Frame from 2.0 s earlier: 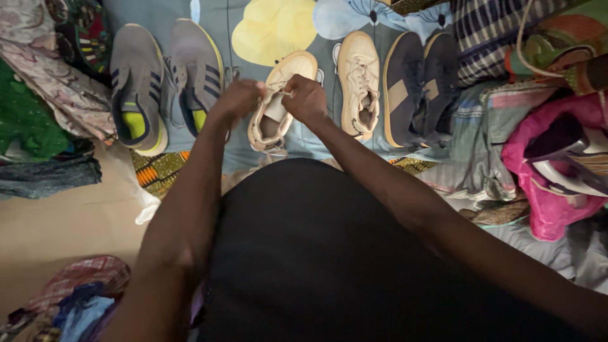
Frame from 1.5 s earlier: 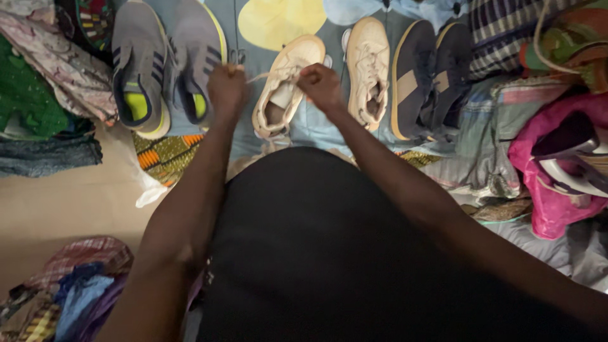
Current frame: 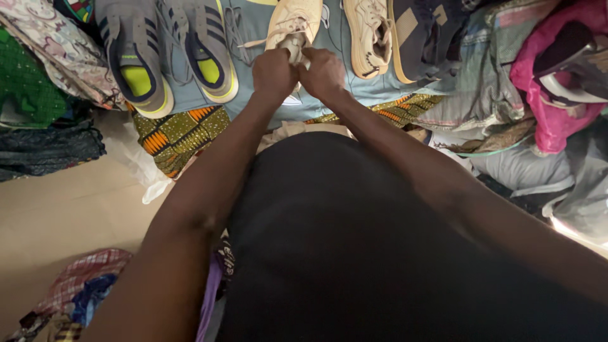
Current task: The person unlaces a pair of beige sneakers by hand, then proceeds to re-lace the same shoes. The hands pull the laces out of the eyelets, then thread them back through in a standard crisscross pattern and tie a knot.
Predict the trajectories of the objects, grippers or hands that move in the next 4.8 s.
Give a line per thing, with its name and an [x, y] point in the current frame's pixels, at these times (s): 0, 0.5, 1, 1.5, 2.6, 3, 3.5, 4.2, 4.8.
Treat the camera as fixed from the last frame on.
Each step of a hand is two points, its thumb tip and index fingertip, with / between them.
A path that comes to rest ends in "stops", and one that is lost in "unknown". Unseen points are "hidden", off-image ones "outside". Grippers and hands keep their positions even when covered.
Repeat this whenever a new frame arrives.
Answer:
beige shoelace: [288, 28] [288, 28] [289, 22] [287, 26] [293, 26] [294, 28] [295, 27] [298, 23] [305, 27]
left hand: [296, 67]/[287, 64] [290, 58]/[285, 45] [294, 44]/[295, 37] [291, 53]/[282, 29] [296, 53]/[289, 34] [297, 47]/[287, 35] [290, 51]/[289, 51] [276, 56]/[279, 62] [298, 59]/[289, 61]
right hand: [299, 64]/[305, 51] [292, 62]/[303, 56] [299, 41]/[304, 32] [295, 47]/[292, 37] [298, 66]/[295, 56] [295, 63]/[294, 55] [297, 56]/[299, 51] [309, 48]/[308, 25] [320, 15]/[312, 10]

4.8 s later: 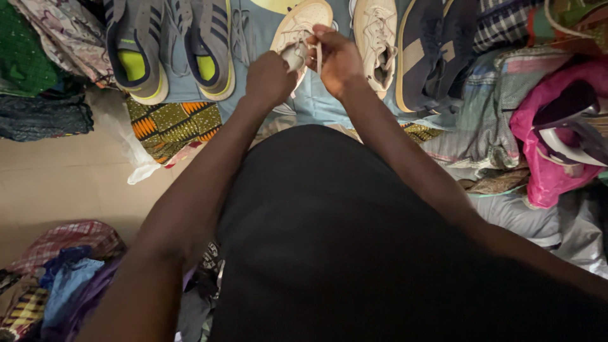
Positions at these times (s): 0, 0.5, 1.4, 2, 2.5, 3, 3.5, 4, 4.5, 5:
beige sneaker: [298, 46] [305, 40] [315, 38] [319, 40] [317, 35] [309, 37] [308, 39] stops
beige shoelace: [307, 41] [306, 45] [309, 42] [329, 29] [315, 30] [312, 28] [311, 32] stops
left hand: [296, 71]/[287, 71] [299, 49]/[307, 58] [303, 51]/[301, 45] [310, 55]/[303, 52] [311, 47]/[313, 41] [288, 45]/[297, 40] [294, 47]/[297, 41] [293, 49]/[300, 46] [298, 50]/[304, 46] [297, 49]/[304, 42]
right hand: [323, 33]/[316, 26] [302, 62]/[297, 59] [309, 55]/[309, 51] [360, 22]/[357, 13] [317, 45]/[314, 37] [318, 47]/[311, 40] [318, 48]/[317, 43] [326, 46]/[323, 48] [320, 43]/[320, 46] [318, 44]/[316, 43]

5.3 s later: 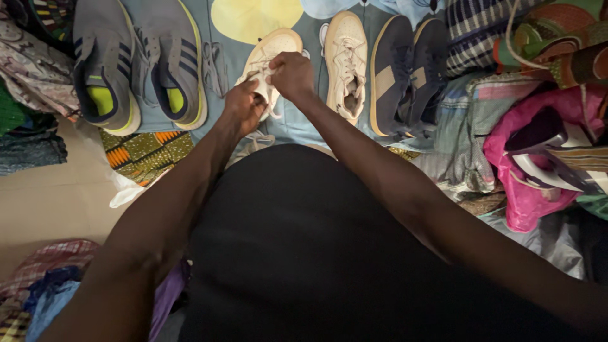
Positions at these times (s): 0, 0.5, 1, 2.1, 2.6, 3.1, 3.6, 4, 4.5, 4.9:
beige sneaker: [268, 73] [269, 74] [268, 74] [265, 74] [270, 70] [271, 69] [271, 74] [266, 68] [260, 68] [251, 73]
left hand: [256, 79]/[264, 74] [250, 78]/[261, 72] [253, 80]/[261, 74] [256, 77]/[261, 72] [250, 75]/[260, 71] [257, 74]/[265, 73] [263, 80]/[267, 80] [261, 81]/[266, 73] [260, 79]/[263, 76] [248, 87]/[240, 87]
right hand: [268, 77]/[272, 67] [274, 72]/[269, 73] [276, 75]/[270, 72] [270, 78]/[272, 70] [265, 78]/[265, 73] [266, 73]/[269, 69] [277, 45]/[272, 45] [271, 70]/[270, 69] [255, 67]/[247, 54] [281, 66]/[279, 58]

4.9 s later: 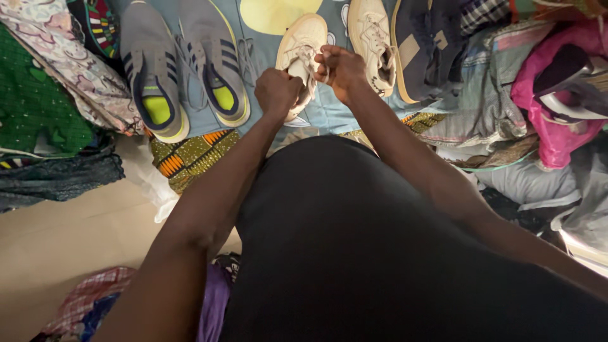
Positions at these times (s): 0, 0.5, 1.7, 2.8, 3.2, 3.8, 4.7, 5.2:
beige sneaker: [299, 64] [304, 72] [304, 75] [298, 72] [295, 65] [285, 67] [284, 62] [278, 60]
beige shoelace: [305, 53] [301, 65] [304, 60] [299, 60] [295, 56] [287, 61] [284, 56] [280, 52]
left hand: [298, 77]/[289, 79] [294, 71]/[295, 65] [299, 61]/[301, 64] [260, 67]/[264, 64] [282, 85]/[277, 77] [286, 85]/[285, 74] [295, 79]/[293, 74] [288, 85]/[285, 82]
right hand: [325, 54]/[322, 47] [311, 63]/[310, 59] [307, 64]/[311, 52] [312, 71]/[315, 60] [308, 77]/[314, 60] [302, 108]/[300, 102] [307, 94]/[304, 89] [295, 94]/[294, 94]

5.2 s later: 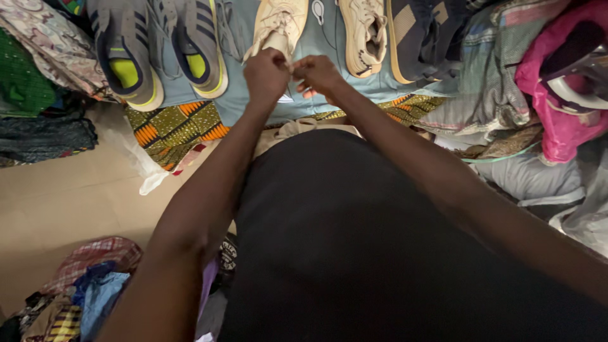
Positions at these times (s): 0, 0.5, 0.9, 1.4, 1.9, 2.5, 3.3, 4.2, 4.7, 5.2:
beige sneaker: [277, 33] [285, 32] [286, 33] [287, 36] [287, 37] [292, 43] [287, 41] stops
beige shoelace: [279, 24] [287, 32] [296, 51] [292, 34] [292, 34] [297, 38] [291, 36] stops
left hand: [288, 62]/[284, 58] [284, 58]/[294, 50] [289, 60]/[286, 58] [297, 58]/[291, 55] [305, 46]/[297, 60] [291, 49]/[289, 45] [297, 58]/[292, 61] [290, 57]/[290, 55] [294, 51]/[288, 50] [295, 49]/[291, 50]
right hand: [295, 72]/[295, 72] [293, 69]/[290, 74] [308, 45]/[306, 52] [301, 44]/[299, 44] [299, 43]/[298, 40] [296, 57]/[301, 43] [296, 49]/[304, 58] [305, 49]/[300, 50] stops

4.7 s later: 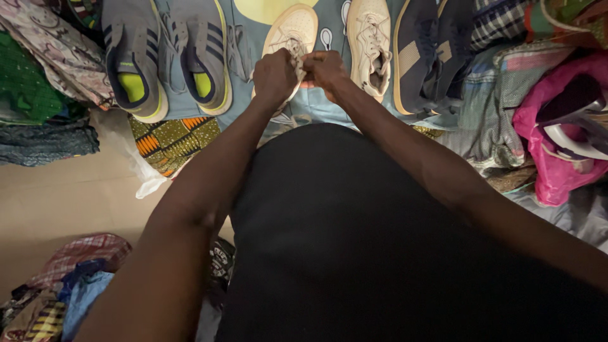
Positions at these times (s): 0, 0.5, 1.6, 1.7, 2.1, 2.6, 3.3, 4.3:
beige sneaker: [289, 51] [287, 50] [290, 52] [290, 51] [291, 49] [301, 47] [299, 44] [293, 48]
beige shoelace: [293, 48] [292, 47] [295, 48] [295, 48] [296, 46] [301, 48] [302, 48] [310, 48]
right hand: [303, 62]/[299, 61] [302, 59]/[297, 61] [307, 60]/[304, 67] [307, 57]/[303, 64] [303, 58]/[300, 57] [331, 55]/[325, 54] [317, 63]/[314, 75] [346, 49]/[344, 37]

